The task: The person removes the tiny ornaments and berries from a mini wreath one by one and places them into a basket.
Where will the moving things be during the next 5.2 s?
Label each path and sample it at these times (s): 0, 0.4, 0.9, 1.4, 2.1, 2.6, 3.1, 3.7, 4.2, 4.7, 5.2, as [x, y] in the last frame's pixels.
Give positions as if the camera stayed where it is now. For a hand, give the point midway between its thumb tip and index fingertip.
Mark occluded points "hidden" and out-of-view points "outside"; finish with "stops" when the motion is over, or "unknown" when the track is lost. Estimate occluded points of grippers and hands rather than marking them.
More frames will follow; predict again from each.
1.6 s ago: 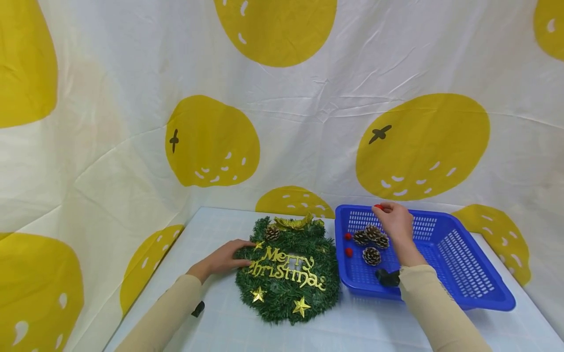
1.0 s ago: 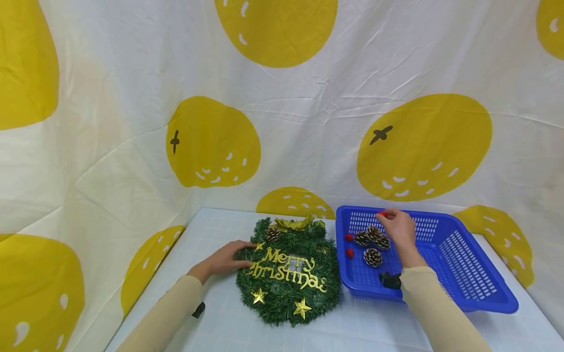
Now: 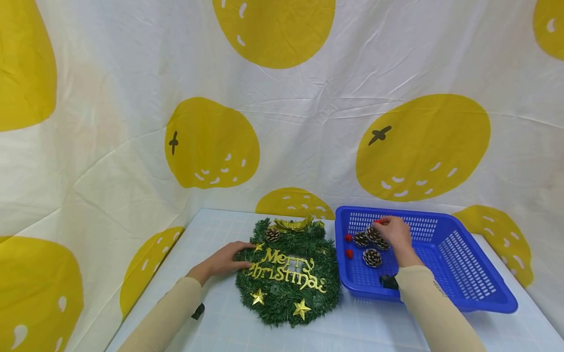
right hand: [378, 226] [378, 227] [378, 226] [379, 225] [379, 225] [378, 222] [361, 206] [319, 199] [290, 211] [276, 226] [272, 231]

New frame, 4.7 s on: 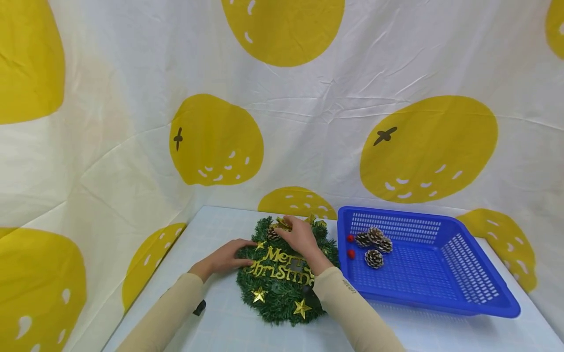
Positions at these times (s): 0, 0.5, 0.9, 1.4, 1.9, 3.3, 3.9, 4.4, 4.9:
small brown pine cone: [273, 232] [275, 231] [276, 231] [275, 231] [276, 230] [301, 207] [318, 196] [330, 193] [350, 196]
right hand: [279, 225] [275, 229] [272, 232] [271, 232] [272, 232] [296, 204] [310, 193] [323, 190] [346, 191]

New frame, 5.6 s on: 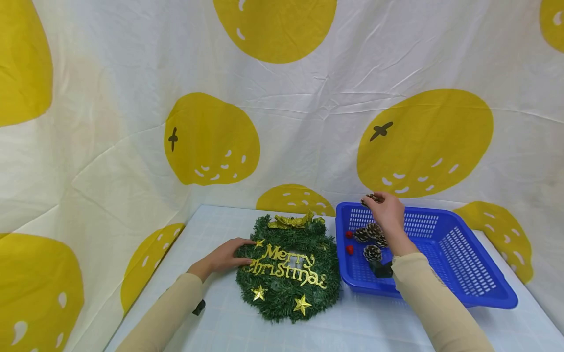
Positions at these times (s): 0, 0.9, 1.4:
small brown pine cone: [374, 198] [379, 210] [381, 213]
right hand: [371, 196] [379, 207] [378, 212]

